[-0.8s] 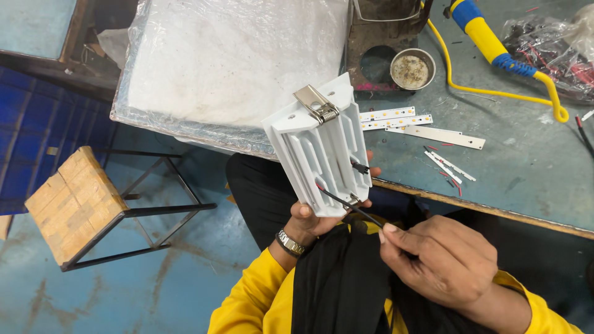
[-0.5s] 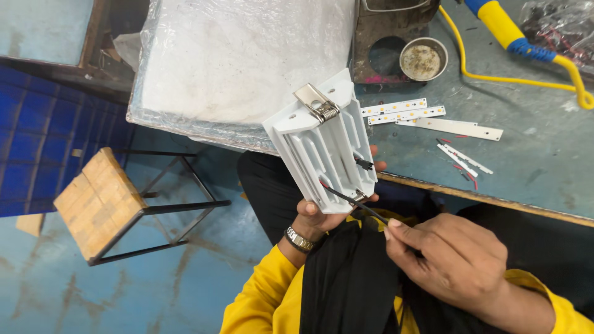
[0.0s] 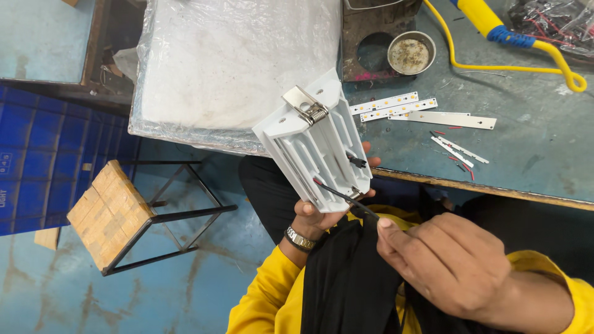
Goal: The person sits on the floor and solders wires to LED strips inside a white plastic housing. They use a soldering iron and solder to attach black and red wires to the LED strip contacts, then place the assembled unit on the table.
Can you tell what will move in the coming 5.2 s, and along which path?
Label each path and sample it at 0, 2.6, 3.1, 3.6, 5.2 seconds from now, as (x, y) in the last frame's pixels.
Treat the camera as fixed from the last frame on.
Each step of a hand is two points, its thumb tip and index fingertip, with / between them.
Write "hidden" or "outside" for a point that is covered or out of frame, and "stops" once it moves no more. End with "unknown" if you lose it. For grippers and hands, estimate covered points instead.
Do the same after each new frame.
white plastic light housing: (316, 144) (258, 65) stops
white plastic light housing: hidden outside outside (511, 129) hidden
black wire lead with red tip: (347, 199) (220, 51) (232, 48) stops
left hand: (311, 209)/(345, 136) (281, 108)/(254, 76) (263, 113)/(224, 93) (408, 176)/(456, 139) unknown
right hand: (384, 229)/(392, 226) outside outside (580, 160)/(532, 120) outside

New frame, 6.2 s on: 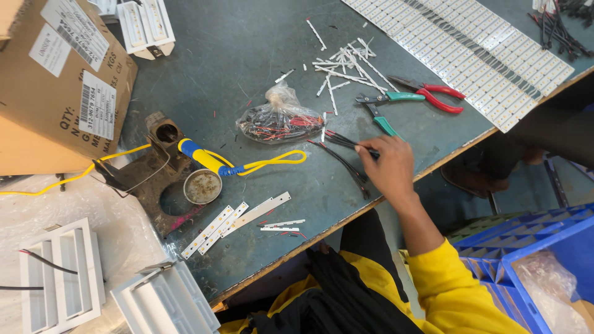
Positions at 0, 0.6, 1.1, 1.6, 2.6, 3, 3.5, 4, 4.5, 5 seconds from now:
white plastic light housing: (165, 302) (180, 309) (179, 326) outside outside (176, 332) (187, 303) (175, 310) (178, 304) (202, 293)
black wire lead with red tip: (345, 142) (279, 250) (223, 298) (209, 323) (205, 329) (198, 322) (207, 305) (213, 307) (214, 321) hidden
left hand: (169, 315)/(176, 305) outside outside outside outside outside outside outside (179, 333)/outside (193, 324)/outside
right hand: (358, 148)/(361, 146) (301, 239)/(295, 231) (247, 291)/(248, 290) (242, 324)/(229, 316) outside/(226, 322) (230, 325)/(214, 314) (241, 314)/(237, 308) (246, 307)/(247, 302) outside/(228, 326) (232, 314)/(230, 303)

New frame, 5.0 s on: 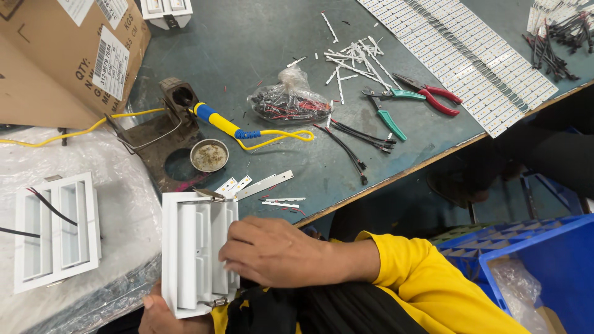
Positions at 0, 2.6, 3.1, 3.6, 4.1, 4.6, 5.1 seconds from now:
white plastic light housing: (200, 252) (153, 279) (164, 281) (195, 251) (191, 238) (198, 229) (198, 223)
black wire lead with red tip: hidden (176, 295) (187, 291) (224, 258) (223, 243) hidden hidden
black wire lead with red tip: hidden (345, 140) (368, 128) (302, 193) (206, 259) (187, 251) (181, 250)
left hand: (188, 281)/(157, 293) (145, 297)/(125, 298) (152, 298)/(139, 295) (164, 291)/(172, 288) (170, 287)/(151, 292) (172, 280)/(173, 267) (155, 276)/(168, 258)
right hand: (229, 270)/(229, 258) (357, 148)/(362, 143) (375, 137)/(380, 134) (322, 192)/(326, 186) (241, 255)/(235, 246) (226, 245)/(209, 240) (228, 247)/(203, 241)

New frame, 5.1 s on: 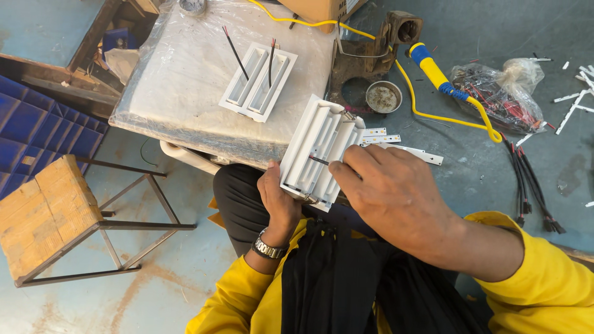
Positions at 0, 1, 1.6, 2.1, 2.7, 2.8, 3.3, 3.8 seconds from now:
white plastic light housing: (320, 153) (316, 152) (323, 144) (329, 145) (294, 133) (273, 128) (280, 131) (283, 128)
black wire lead with red tip: hidden hidden hidden (352, 158) (309, 139) (299, 139) (294, 140) (282, 152)
black wire lead with red tip: (319, 161) (312, 154) (330, 136) (326, 141) (286, 125) (281, 126) (272, 110) (284, 107)
left hand: (270, 168)/(284, 163) (269, 162)/(282, 160) (272, 152)/(282, 149) (278, 152)/(287, 152) (245, 145)/(264, 140) (237, 141)/(257, 145) (286, 168)/(273, 166) (283, 165)/(273, 157)
right hand: (352, 186)/(339, 166) (334, 167)/(336, 165) (339, 154)/(327, 123) (334, 142)/(330, 128) (319, 142)/(315, 132) (307, 143)/(302, 133) (315, 180)/(303, 162) (283, 157)/(277, 141)

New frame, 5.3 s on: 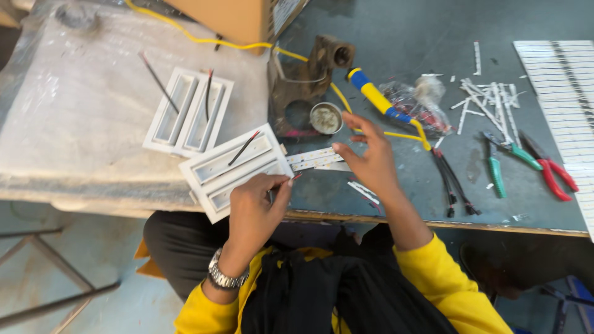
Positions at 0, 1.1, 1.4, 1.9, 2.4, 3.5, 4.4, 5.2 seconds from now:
black wire lead with red tip: (286, 180) (286, 188) (286, 186) (288, 187) (290, 185) (290, 183) (291, 189) (262, 188)
round metal flux tin: (326, 119) (325, 173) (319, 175) (315, 176) (312, 177) (313, 174) (315, 177) (315, 123)
left hand: (288, 181)/(287, 177) (290, 187)/(288, 189) (291, 186)/(287, 188) (293, 188)/(290, 190) (294, 188)/(290, 190) (294, 184)/(288, 187) (294, 191)/(289, 193) (269, 179)/(263, 172)
right hand: (331, 150)/(343, 117) (321, 195)/(346, 156) (317, 197)/(343, 162) (316, 195)/(338, 167) (314, 194)/(334, 169) (313, 199)/(342, 151) (315, 200)/(343, 159) (308, 145)/(331, 87)

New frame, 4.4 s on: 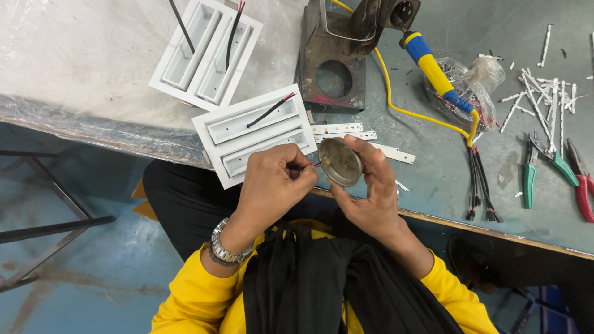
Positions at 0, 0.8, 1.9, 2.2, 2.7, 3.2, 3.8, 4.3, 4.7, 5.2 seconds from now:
black wire lead with red tip: (308, 167) (278, 163) (243, 169) (258, 169) (240, 170) (239, 172) (243, 174) (270, 177) (268, 179) hidden
round metal flux tin: (340, 161) (347, 96) (349, 90) stops
white LED strip: (392, 153) (392, 153) (416, 166) (381, 168) (240, 243) (227, 202) (263, 186) (283, 192) (296, 188) (289, 175)
left hand: (312, 170)/(305, 170) (288, 154)/(282, 145) (248, 169)/(246, 163) (261, 168)/(260, 159) (236, 170)/(234, 164) (264, 193)/(263, 187) (275, 186)/(270, 181) (269, 186)/(267, 177) stops
right hand: (331, 181)/(377, 148) (333, 118)/(373, 54) (373, 165)/(378, 142) (375, 156)/(375, 143) (292, 180)/(279, 185) (301, 168)/(290, 167) (300, 165)/(292, 155) stops

